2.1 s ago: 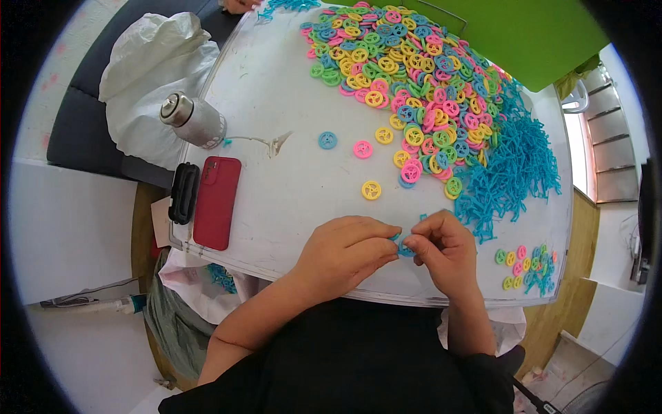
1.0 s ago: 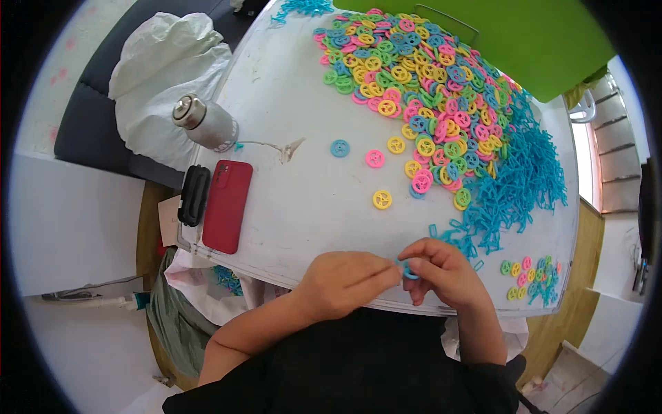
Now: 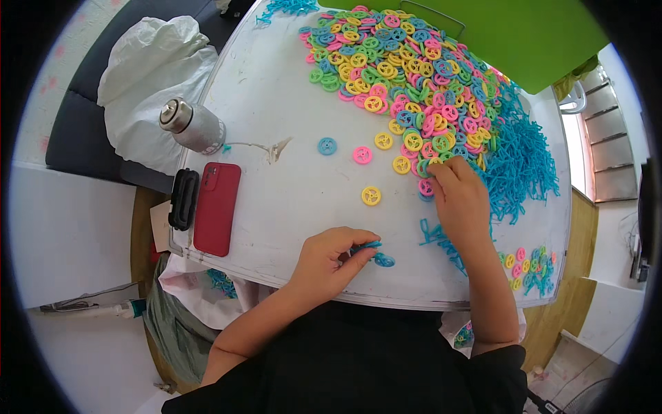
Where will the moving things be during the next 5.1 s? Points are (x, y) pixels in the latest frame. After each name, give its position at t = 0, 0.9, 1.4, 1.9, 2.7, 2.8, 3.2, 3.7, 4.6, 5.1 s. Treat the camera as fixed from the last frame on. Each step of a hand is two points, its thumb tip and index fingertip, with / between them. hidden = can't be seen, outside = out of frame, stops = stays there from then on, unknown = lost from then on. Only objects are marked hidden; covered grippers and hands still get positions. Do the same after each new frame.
teal plastic toy bicycle frame: (370, 247) (371, 244) (378, 240) (394, 245) (391, 257) (391, 257) (391, 257) hidden hidden hidden
blue plastic wheel: (384, 261) (383, 256) (393, 258) (406, 259) (387, 274) (387, 274) hidden hidden hidden hidden
blue plastic wheel: (426, 196) (424, 207) (423, 213) (409, 241) (405, 250) (404, 250) (400, 254) hidden hidden hidden
teal plastic toy bicycle frame: hidden hidden hidden hidden hidden hidden hidden hidden (409, 252) (373, 258)
left hand: (369, 252)/(373, 239) (369, 250)/(375, 236) (375, 245)/(380, 229) (390, 252)/(394, 238) (384, 262)/(387, 247) (383, 263)/(386, 248) (381, 264)/(382, 254) (209, 280)/(206, 278) (406, 265)/(415, 240) (376, 262)/(379, 238)
right hand: (433, 184)/(432, 174) (428, 198)/(429, 175) (428, 221)/(420, 198) (409, 239)/(408, 237) (400, 266)/(400, 234) (399, 265)/(399, 233) (400, 268)/(388, 242) (467, 232)/(467, 212) (425, 245)/(418, 238) (392, 260)/(388, 253)

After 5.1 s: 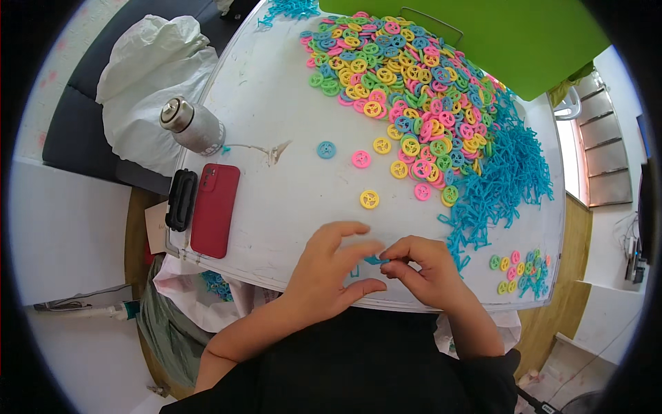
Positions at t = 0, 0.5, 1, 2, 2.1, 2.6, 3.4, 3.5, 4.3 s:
teal plastic toy bicycle frame: (371, 261) (360, 250) (362, 231) (374, 253) (373, 253) (375, 252) (365, 246) (365, 245) (381, 250)
yellow plastic wheel: (399, 170) (396, 169) (399, 212) (393, 249) (392, 250) (390, 247) (384, 253) (383, 251) (397, 262)
yellow plastic wheel: (382, 146) (382, 146) (382, 146) (382, 146) (382, 146) (382, 146) (378, 141) (377, 141) (398, 238)
left hand: (374, 264)/(378, 240) (357, 261)/(359, 247) (366, 243)/(370, 220) (379, 265)/(376, 237) (379, 266)/(377, 238) (378, 267)/(373, 241) (356, 251)/(360, 236) (360, 249)/(364, 234) (373, 253)/(378, 237)
right hand: (390, 262)/(386, 255) (407, 182)/(406, 166) (397, 215)/(394, 206) (395, 257)/(389, 230) (395, 260)/(389, 233) (394, 255)/(387, 235) (389, 149)/(381, 138) (392, 151)/(386, 143) (403, 234)/(407, 245)

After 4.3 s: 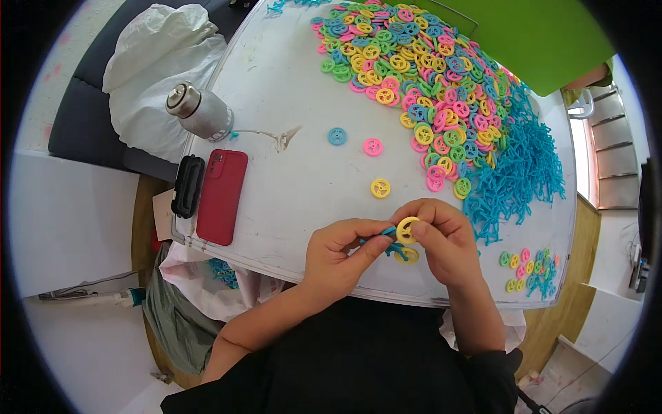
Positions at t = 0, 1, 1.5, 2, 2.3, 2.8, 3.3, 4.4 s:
yellow plastic wheel: (407, 255) (391, 264) hidden hidden hidden hidden hidden hidden
yellow plastic wheel: (409, 230) (402, 242) (394, 249) hidden hidden hidden hidden hidden
teal plastic toy bicycle frame: hidden hidden hidden hidden hidden (415, 257) (397, 240) (401, 236)
pink plastic wheel: (437, 174) (437, 174) (437, 174) (437, 174) (437, 174) (437, 174) (433, 175) (415, 229)
left hand: (383, 244)/(388, 228) (382, 253)/(381, 240) (378, 256)/(378, 246) (205, 264)/(196, 252) (291, 312)/(295, 300) (416, 267)/(425, 238) (390, 244)/(395, 231) (393, 244)/(395, 233)
right hand: (414, 225)/(417, 237) (397, 255)/(401, 225) (397, 252)/(389, 225) (472, 234)/(475, 215) (457, 221)/(461, 210) (425, 261)/(427, 253) (441, 181)/(441, 163) (415, 227)/(413, 216)

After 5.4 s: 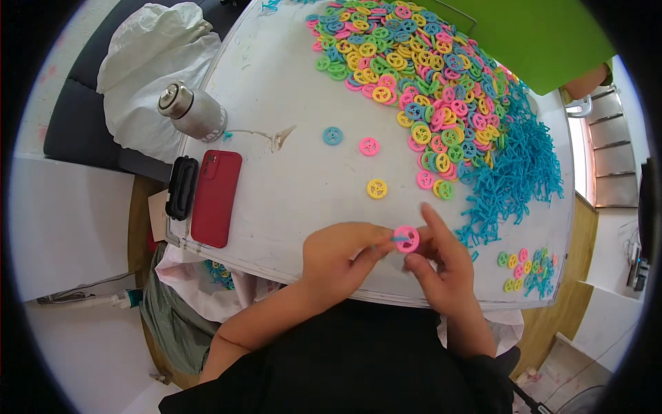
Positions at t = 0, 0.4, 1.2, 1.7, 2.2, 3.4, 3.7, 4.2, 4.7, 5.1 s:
teal plastic toy bicycle frame: (397, 239) (396, 258) (377, 232) (385, 228) (388, 237) (210, 285) hidden hidden hidden hidden
pink plastic wheel: (405, 239) (394, 277) (358, 262) (373, 262) hidden (215, 309) hidden hidden hidden hidden
pink plastic wheel: (425, 180) (425, 180) (407, 205) (403, 231) (404, 229) (218, 282) hidden hidden hidden hidden
green plastic wheel: (446, 189) (446, 189) (446, 189) (446, 189) (446, 189) (446, 189) (446, 189) (446, 189) (498, 191) (515, 215)
left hand: (386, 245)/(384, 233) (388, 240)/(387, 227) (374, 243)/(382, 224) (378, 241)/(382, 227) (384, 249)/(386, 235) (226, 289)/(221, 280) (232, 286)/(225, 279) (381, 271)/(384, 263) (415, 267)/(419, 254) (431, 246)/(440, 234)
right hand: (404, 262)/(409, 222) (396, 278)/(397, 273) (410, 219)/(410, 201) (404, 226)/(401, 224) (405, 225)/(404, 220) (425, 259)/(423, 216) (447, 228)/(441, 195) (447, 201)/(451, 183) (489, 196)/(490, 188) (501, 216)/(500, 208)

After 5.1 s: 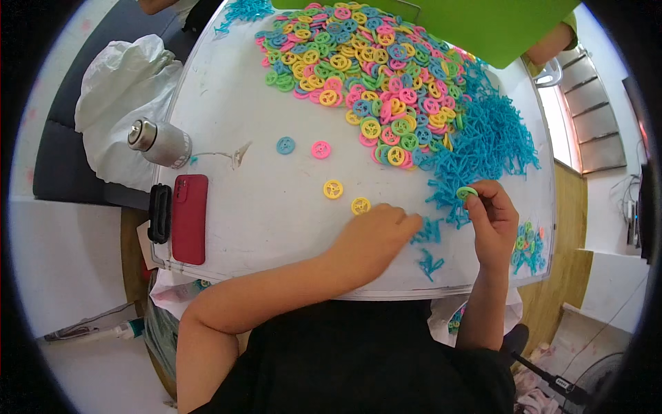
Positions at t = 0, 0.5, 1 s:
green plastic wheel: (467, 193) (412, 243) (390, 266)
teal plastic toy bicycle frames: (426, 231) (393, 225) (375, 259)
left hand: (402, 238)/(409, 225) (371, 239)/(374, 221) (363, 270)/(374, 250)
right hand: (470, 197)/(467, 190) (414, 251)/(414, 241) (398, 271)/(393, 261)

